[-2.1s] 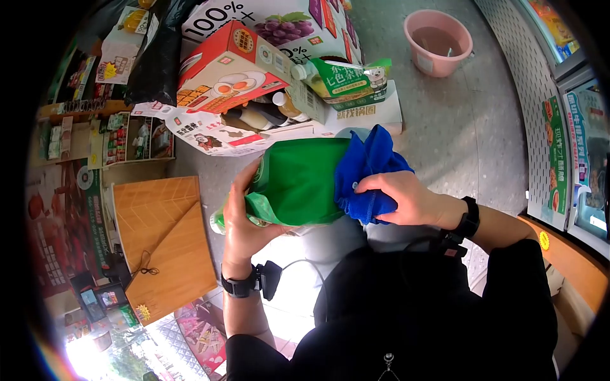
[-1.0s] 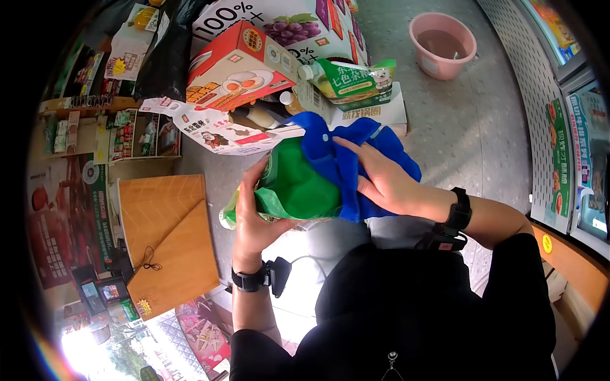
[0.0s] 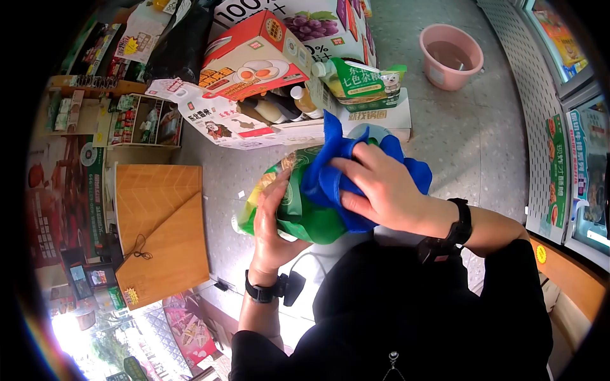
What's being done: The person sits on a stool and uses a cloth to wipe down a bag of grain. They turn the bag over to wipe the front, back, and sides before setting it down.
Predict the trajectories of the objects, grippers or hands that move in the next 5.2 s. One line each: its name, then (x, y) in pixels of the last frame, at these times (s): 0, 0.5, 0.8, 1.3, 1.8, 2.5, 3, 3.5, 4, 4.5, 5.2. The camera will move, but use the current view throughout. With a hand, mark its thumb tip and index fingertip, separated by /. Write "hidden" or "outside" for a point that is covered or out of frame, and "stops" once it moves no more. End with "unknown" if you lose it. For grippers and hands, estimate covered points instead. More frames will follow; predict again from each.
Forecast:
green bag of mixed grain: (303, 198) (300, 203) (296, 203) (311, 191) (338, 230) (346, 235) (338, 236) (335, 231) (333, 231) (329, 248) (323, 231)
blue cloth: (357, 176) (348, 179) (337, 176) (392, 167) (375, 164) (405, 172) (396, 170) (398, 183) (422, 165) (394, 232) (409, 203)
left hand: (320, 225)/(286, 183) (321, 228)/(289, 190) (323, 241)/(287, 186) (303, 183)/(293, 158) (330, 202)/(318, 190) (343, 212)/(332, 214) (333, 211)/(324, 213) (323, 224)/(316, 228) (325, 221)/(316, 225) (310, 255)/(298, 264) (345, 218)/(337, 224)
right hand: (343, 194)/(336, 161) (324, 201)/(327, 180) (335, 182)/(323, 157) (374, 139)/(375, 125) (364, 194)/(352, 166) (400, 150)/(401, 130) (400, 200)/(391, 188) (380, 191)/(368, 169) (361, 176)/(361, 161) (377, 208)/(378, 195) (413, 185)/(401, 162)

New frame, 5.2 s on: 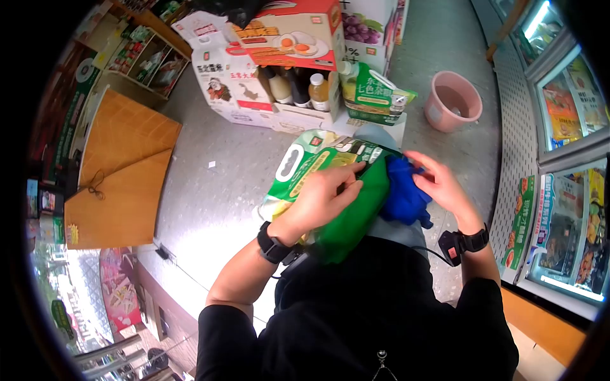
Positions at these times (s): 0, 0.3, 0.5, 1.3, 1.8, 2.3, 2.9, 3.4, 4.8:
green bag of mixed grain: (332, 190) (310, 188) (308, 191) (324, 186) (332, 187) (329, 187) (329, 177) (332, 180) (335, 183)
blue cloth: (405, 192) (404, 188) (433, 187) (404, 167) (406, 158) (410, 163) (411, 161) (408, 156) (414, 158)
right hand: (413, 177)/(408, 157) (433, 156)/(446, 160) (473, 136)/(466, 145) (380, 190)/(387, 160) (382, 180)/(375, 149) (386, 177)/(381, 157) (381, 179)/(377, 151) (391, 174)/(384, 148) (385, 175)/(381, 159)

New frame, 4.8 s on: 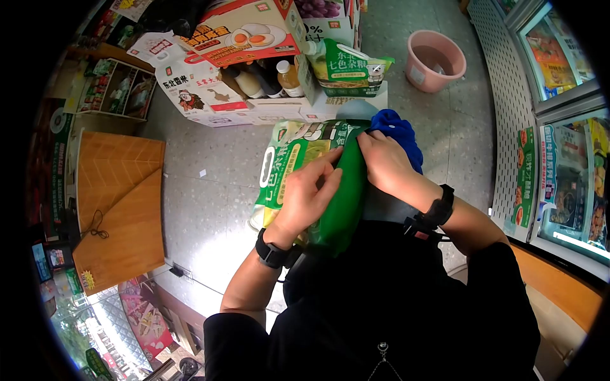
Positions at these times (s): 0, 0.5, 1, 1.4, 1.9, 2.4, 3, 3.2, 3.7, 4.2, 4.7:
green bag of mixed grain: (315, 181) (312, 180) (310, 183) (301, 187) (310, 190) (309, 192) (307, 162) (307, 165) (293, 171) (292, 174) (328, 144)
blue cloth: (398, 135) (394, 136) (399, 144) (388, 154) (388, 150) (391, 174) (388, 161) (403, 160) stops
left hand: (337, 171)/(329, 177) (337, 173)/(327, 179) (334, 171)/(325, 180) (333, 170)/(325, 178) (347, 171)/(326, 179) (346, 168)/(330, 177) (336, 114)/(334, 125) (343, 122)/(340, 132) (346, 132)/(339, 143) (343, 153)/(333, 155) (295, 246)/(300, 252)
right hand: (371, 157)/(363, 142) (374, 154)/(362, 130) (408, 139)/(399, 119) (362, 158)/(359, 146) (377, 161)/(380, 153) (367, 221)/(365, 216) (358, 220)/(355, 187) (358, 231)/(355, 198) (354, 229)/(340, 204) (349, 229)/(343, 204) (379, 180)/(372, 172)

